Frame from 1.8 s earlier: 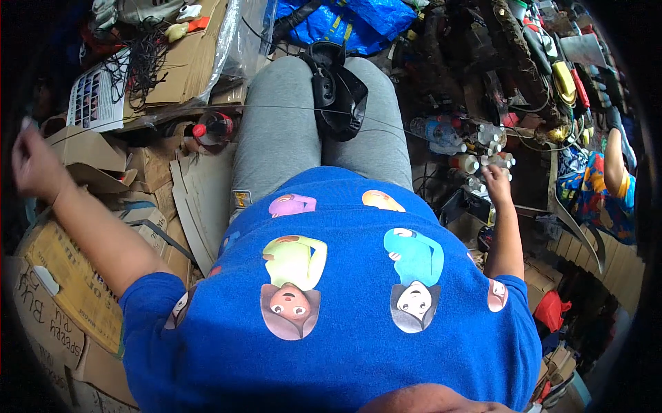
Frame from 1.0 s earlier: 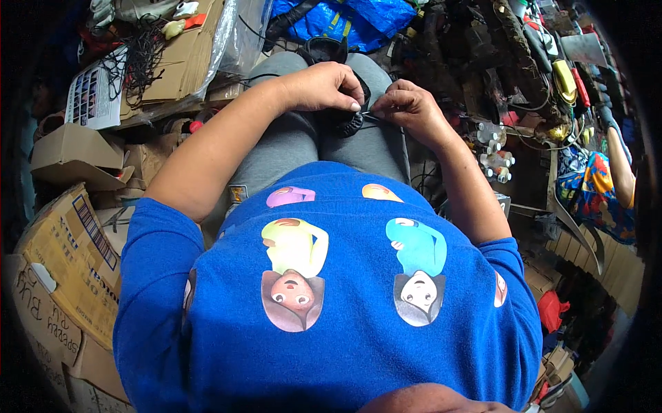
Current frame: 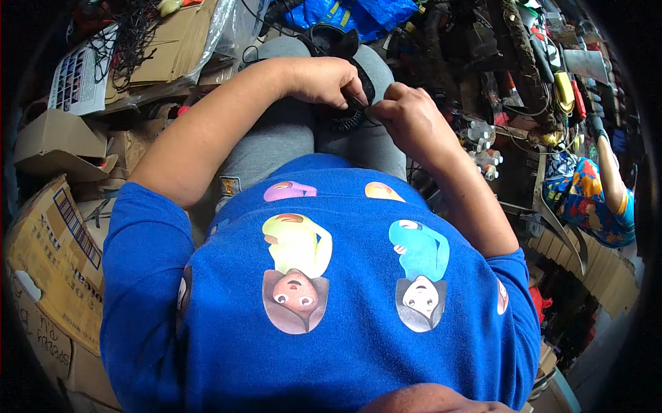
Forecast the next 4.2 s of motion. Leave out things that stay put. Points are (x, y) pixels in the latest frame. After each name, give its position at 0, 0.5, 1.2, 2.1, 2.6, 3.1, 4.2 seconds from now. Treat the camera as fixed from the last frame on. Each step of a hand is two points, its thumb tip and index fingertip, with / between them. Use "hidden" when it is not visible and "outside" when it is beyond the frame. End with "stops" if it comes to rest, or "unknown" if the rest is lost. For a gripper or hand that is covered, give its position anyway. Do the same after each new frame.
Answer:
black leather sandal: (343, 78) (343, 77) (343, 78) (343, 78) (335, 64) (336, 67) (356, 44)
gray-handled awl: hidden hidden hidden hidden hidden (543, 55) (393, 77)
left hand: (345, 111)/(362, 108) (353, 101)/(358, 84) (295, 17)/(307, 42) (332, 124)/(331, 96) (352, 133)/(349, 115) (344, 129)/(349, 108) (359, 96)/(361, 79)
right hand: (385, 117)/(373, 111) (371, 114)/(370, 108) (422, 152)/(434, 159) (449, 77)/(450, 94) (334, 20)/(337, 13) (534, 51)/(537, 51) (378, 87)/(379, 83)

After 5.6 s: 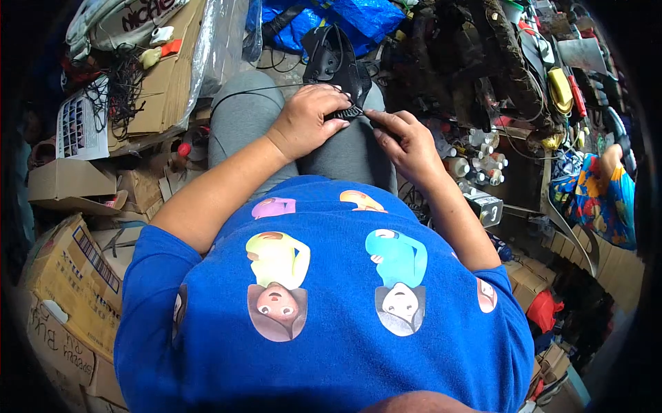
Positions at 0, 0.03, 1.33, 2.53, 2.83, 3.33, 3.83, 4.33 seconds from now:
black leather sandal: (335, 70) (335, 70) (335, 70) (339, 69) (340, 69) (322, 72) (315, 84) (318, 93)
gray-handled awl: (380, 124) (379, 124) (391, 130) (374, 125) (367, 124) (381, 124) (536, 60) hidden
left hand: (343, 123)/(347, 105) (343, 123)/(347, 105) (336, 124)/(342, 108) (344, 122)/(347, 106) (344, 125)/(345, 112) (327, 125)/(328, 111) (323, 136)/(331, 118) (289, 93)/(287, 74)
right hand: (379, 135)/(371, 114) (379, 135)/(371, 114) (391, 140)/(382, 122) (369, 135)/(365, 116) (374, 133)/(362, 119) (384, 137)/(373, 114) (532, 61)/(539, 51) (442, 66)/(440, 50)

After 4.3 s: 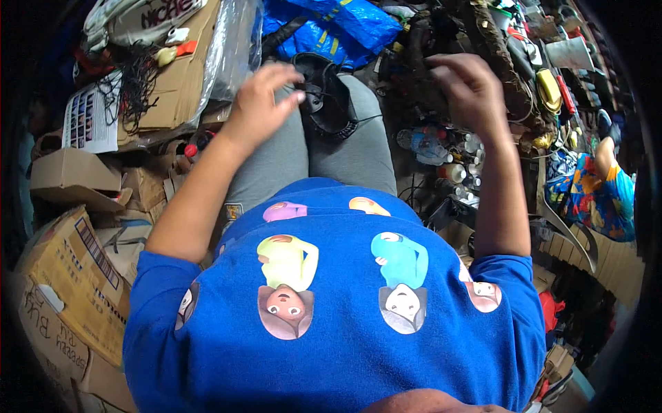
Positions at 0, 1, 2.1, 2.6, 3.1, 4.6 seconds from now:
black leather sandal: (326, 96) (298, 99) (328, 124) (319, 136) (317, 149) (324, 116)
long black stitching thread: (362, 121) (362, 121) (329, 125) (286, 230) (331, 149) (352, 136)
left hand: (298, 95)/(297, 78) (250, 82)/(238, 77) (313, 126)/(317, 114) unknown
right hand: (440, 72)/(438, 57) (335, 141)/(344, 132) (351, 120)/(359, 119) (341, 123)/(345, 118) (448, 130)/(446, 130) (371, 142)/(368, 135)

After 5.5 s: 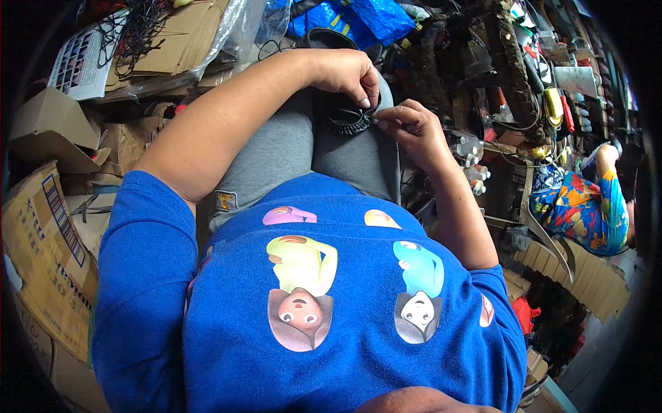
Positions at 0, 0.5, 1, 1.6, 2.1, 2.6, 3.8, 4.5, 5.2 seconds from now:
long black stitching thread: (368, 114) (363, 114) (364, 113) (355, 111) (354, 113) (355, 113) (355, 119) (366, 129) (353, 117)
left hand: (362, 108)/(370, 107) (357, 106)/(367, 106) (353, 111)/(367, 106) (315, 88)/(342, 81) (325, 109)/(335, 101) (327, 112)/(338, 107) (341, 117)/(344, 110) (343, 114)/(345, 112) (312, 113)/(324, 109)
right hand: (382, 128)/(379, 117) (380, 130)/(376, 119) (384, 119)/(374, 112) (379, 133)/(371, 120) (394, 128)/(369, 114) (387, 125)/(367, 114) (369, 120)/(373, 118) (406, 108)/(411, 105) (379, 121)/(374, 114)

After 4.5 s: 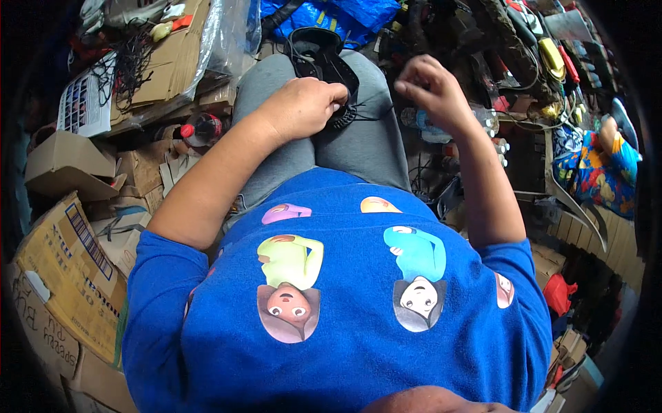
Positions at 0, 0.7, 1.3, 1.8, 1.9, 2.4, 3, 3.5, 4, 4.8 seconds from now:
long black stitching thread: (362, 117) (347, 106) (346, 107) (336, 104) (351, 104) (358, 104) (354, 104) (349, 105) (344, 101) (354, 102)
left hand: (336, 106)/(338, 104) (305, 109)/(317, 104) (238, 93)/(289, 113) (113, 158)/(107, 148) (176, 118)/(173, 96) (342, 103)/(342, 89) (343, 103)/(346, 98) (336, 107)/(353, 101) (335, 100)/(348, 92) (265, 35)/(299, 53)
right hand: (398, 89)/(404, 85) (374, 106)/(368, 101) (434, 52)/(419, 52) (491, 142)/(492, 139) (461, 133)/(460, 126) (377, 99)/(371, 93) (372, 108)/(361, 98) (373, 113)/(360, 109) (366, 106)/(357, 103) (426, 117)/(423, 112)

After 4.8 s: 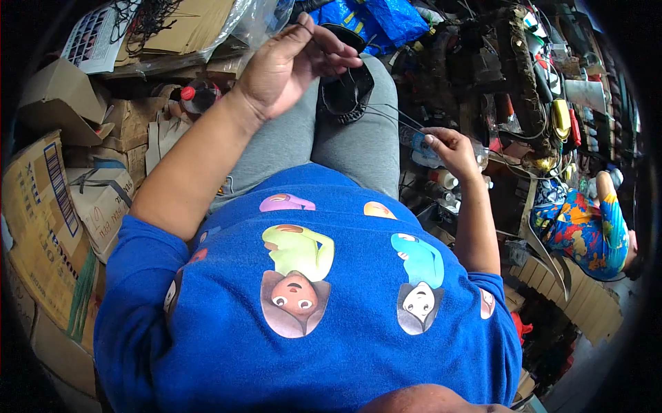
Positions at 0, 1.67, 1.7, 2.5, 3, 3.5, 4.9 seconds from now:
black leather sandal: (344, 83) (338, 70) (337, 68) (349, 73) (350, 70) (351, 79) (345, 80)
long black stitching thread: (367, 108) (330, 93) (330, 93) (330, 93) (298, 68) (371, 108) (365, 104)
left hand: (306, 17)/(334, 46) (323, 44)/(296, 34) (316, 43)/(293, 34) (306, 49)/(299, 40) (357, 132)/(353, 115) (372, 99)/(370, 86) (357, 95)/(369, 98)
right hand: (426, 138)/(424, 132) (367, 93)/(376, 75) (368, 95)/(378, 79) (361, 107)/(368, 116) (366, 106)/(375, 99) (379, 126)/(390, 133) (388, 119)/(378, 107)

